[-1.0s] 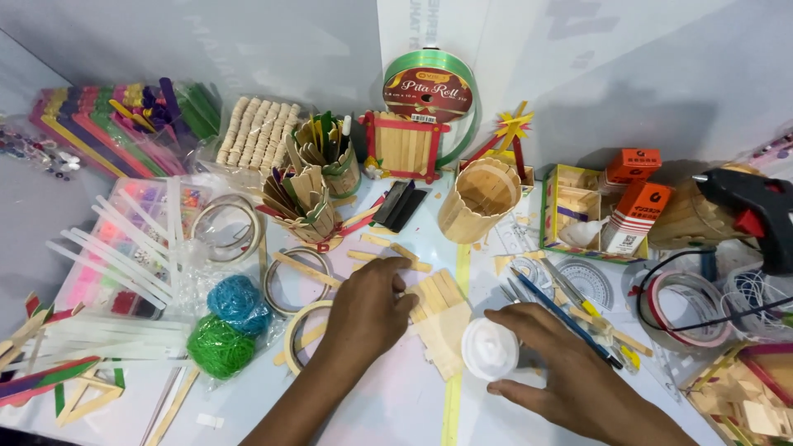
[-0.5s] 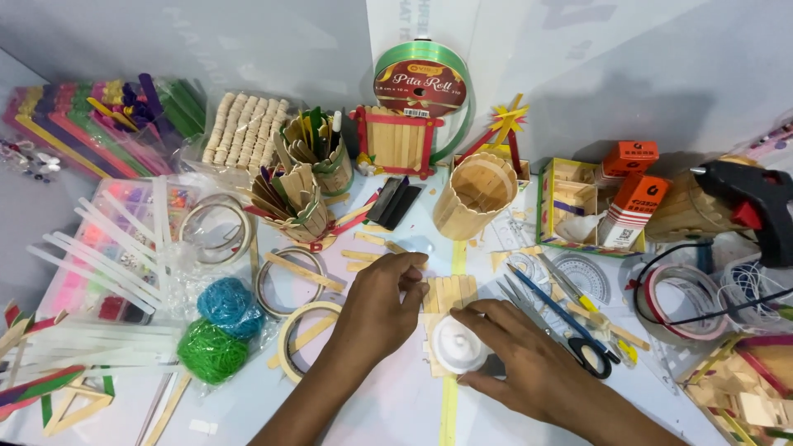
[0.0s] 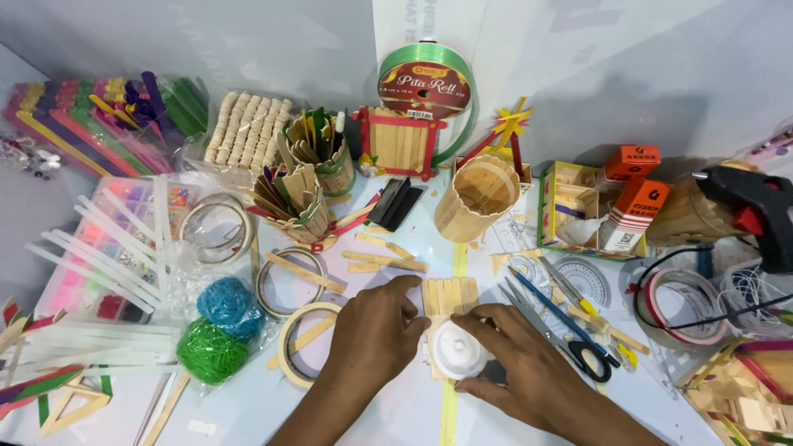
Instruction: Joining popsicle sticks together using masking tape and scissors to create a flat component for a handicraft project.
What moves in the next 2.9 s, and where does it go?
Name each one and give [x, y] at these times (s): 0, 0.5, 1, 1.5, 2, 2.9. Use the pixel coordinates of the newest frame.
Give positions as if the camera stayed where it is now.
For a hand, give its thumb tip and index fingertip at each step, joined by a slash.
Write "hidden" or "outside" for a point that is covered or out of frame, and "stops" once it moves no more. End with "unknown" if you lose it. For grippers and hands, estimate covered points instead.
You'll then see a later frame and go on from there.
small white plastic jar: [458, 348] [459, 351] [483, 407] stops
taped popsicle stick panel: [449, 313] [450, 315] [452, 319] [466, 328] [461, 315] [407, 274]
left hand: [424, 324]/[419, 280] [420, 319]/[419, 279] [423, 312]/[429, 273] [438, 320]/[441, 264] [452, 313]/[406, 332] [394, 271]/[356, 307]
right hand: [460, 386]/[456, 321] [463, 386]/[456, 321] [506, 444]/[462, 352] [482, 340]/[467, 323] [477, 342]/[469, 331] [573, 376]/[562, 335]

